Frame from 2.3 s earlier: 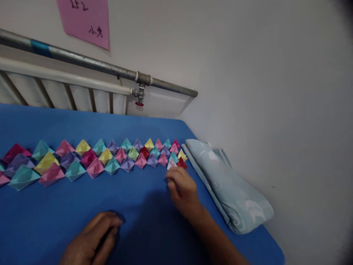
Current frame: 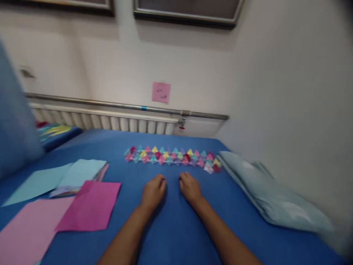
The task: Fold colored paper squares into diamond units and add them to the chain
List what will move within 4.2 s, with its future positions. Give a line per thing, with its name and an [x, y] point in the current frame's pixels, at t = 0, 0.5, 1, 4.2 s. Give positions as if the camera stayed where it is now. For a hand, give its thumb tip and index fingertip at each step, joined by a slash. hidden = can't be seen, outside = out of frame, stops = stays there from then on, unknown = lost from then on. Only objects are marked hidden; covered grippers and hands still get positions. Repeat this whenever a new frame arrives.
magenta paper square: [92, 205] [98, 202] [103, 200] [151, 239]
right hand: [185, 180]/[181, 181] [184, 180]/[181, 179] [185, 181]/[180, 180] outside

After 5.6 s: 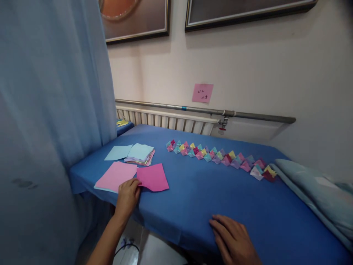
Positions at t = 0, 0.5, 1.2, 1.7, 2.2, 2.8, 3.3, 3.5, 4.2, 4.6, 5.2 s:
magenta paper square: [152, 177] [154, 178] [202, 235] [201, 236] [206, 234] [205, 233] [203, 230] [202, 230] [199, 216] stops
left hand: [137, 185]/[141, 183] [139, 188]/[144, 184] [173, 233]/[185, 230] [174, 236]/[185, 234] [180, 231]/[188, 227] [188, 213]/[185, 212] [183, 251]/[187, 222] [179, 240]/[189, 223] [182, 213]/[180, 205] [180, 213]/[179, 203] [181, 215]/[183, 213]
right hand: [217, 231]/[209, 221] [219, 231]/[209, 223] [231, 257]/[216, 243] [229, 257]/[218, 249] [240, 253]/[227, 243] [229, 226]/[224, 226] [236, 257]/[222, 230] outside/[215, 234] [217, 222]/[217, 201] [214, 219]/[209, 217] [215, 222]/[210, 220]

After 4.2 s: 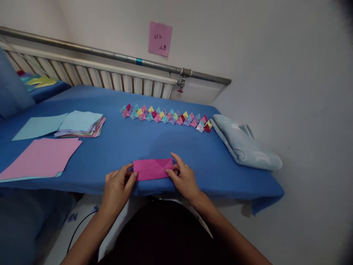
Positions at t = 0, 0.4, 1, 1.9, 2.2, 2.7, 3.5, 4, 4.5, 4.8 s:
magenta paper square: [153, 169] [151, 170] [153, 170] [153, 169] [153, 169] [154, 169] [152, 170] [153, 178] [148, 170] [148, 170]
left hand: [136, 172]/[136, 166] [135, 172]/[136, 165] [137, 174]/[140, 171] [138, 174]/[139, 169] [138, 173]/[139, 168] [142, 179]/[158, 174] [134, 190]/[143, 179] [150, 188]/[154, 182] [150, 183]/[154, 181] [149, 183]/[153, 182]
right hand: [168, 169]/[169, 154] [166, 168]/[163, 167] [167, 169]/[163, 170] [168, 166]/[164, 167] [168, 166]/[165, 168] [168, 170]/[163, 166] [166, 189]/[161, 177] [166, 191]/[159, 180] [165, 182]/[161, 180] [167, 179]/[164, 180]

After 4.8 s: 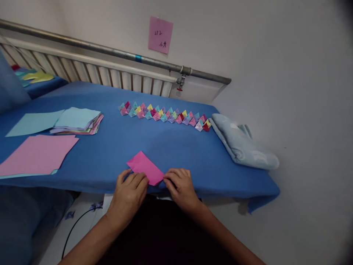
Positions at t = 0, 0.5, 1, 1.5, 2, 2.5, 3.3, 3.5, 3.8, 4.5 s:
magenta paper square: [146, 168] [145, 166] [145, 166] [145, 166] [145, 166] [145, 166] [146, 178] [149, 188] [147, 189] [147, 175]
left hand: [147, 181]/[151, 180] [146, 175]/[144, 176] [146, 172]/[142, 176] [146, 171]/[141, 174] [142, 173]/[135, 174] [139, 184]/[155, 176] [139, 191]/[145, 189] [136, 189]/[138, 183] [133, 180]/[140, 176] [139, 184]/[149, 179]
right hand: [165, 178]/[162, 179] [165, 173]/[165, 176] [166, 172]/[165, 177] [166, 172]/[166, 177] [167, 172]/[168, 177] [167, 172]/[167, 177] [163, 187]/[157, 186] [164, 177]/[159, 179] [151, 169]/[142, 166] [156, 190]/[149, 183]

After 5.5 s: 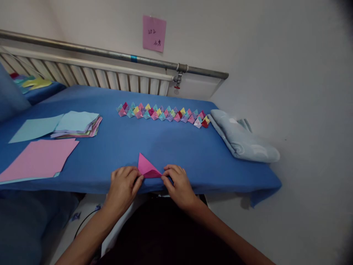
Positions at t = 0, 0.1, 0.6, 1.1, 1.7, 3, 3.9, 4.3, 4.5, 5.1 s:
magenta paper square: [147, 169] [147, 169] [147, 169] [147, 169] [147, 167] [143, 174] [146, 173] [156, 170] [161, 168] [158, 169]
left hand: [142, 176]/[142, 176] [142, 175]/[141, 176] [142, 173]/[139, 176] [140, 172]/[136, 175] [142, 181]/[156, 173] [132, 187]/[140, 179] [136, 183]/[142, 178] [136, 175]/[138, 181] [141, 170]/[142, 176] [149, 170]/[149, 179]
right hand: [164, 175]/[162, 178] [163, 175]/[162, 178] [164, 174]/[164, 179] [165, 174]/[166, 178] [165, 174]/[166, 178] [154, 185]/[149, 181] [163, 174]/[158, 176] [167, 173]/[170, 143] [164, 180]/[159, 154] [152, 178]/[154, 166]

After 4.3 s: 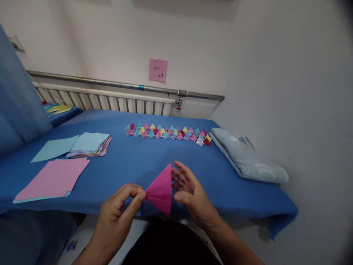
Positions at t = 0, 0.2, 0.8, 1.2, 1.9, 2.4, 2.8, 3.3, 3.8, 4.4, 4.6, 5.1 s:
magenta paper square: [161, 191] [165, 188] [163, 189] [164, 190] [161, 201] [159, 195] [154, 223] [152, 212] [150, 212] [152, 211] [154, 210] [159, 205]
left hand: [144, 195]/[144, 202] [148, 190]/[148, 197] [154, 191]/[154, 199] [152, 193]/[152, 203] [153, 192]/[153, 199] [144, 187]/[147, 195] [149, 202]/[146, 213] [143, 199]/[138, 209] [144, 201]/[140, 210] [145, 201]/[140, 210] [145, 200]/[141, 211] [149, 195]/[149, 201]
right hand: [172, 194]/[174, 164] [168, 201]/[163, 174] [158, 199]/[159, 186] [159, 193]/[163, 197] [158, 201]/[162, 203] [162, 198]/[161, 202] [162, 207]/[160, 212] [176, 195]/[168, 190] [163, 195]/[158, 196] [164, 193]/[159, 196] [164, 197]/[160, 203] [159, 205]/[156, 207]

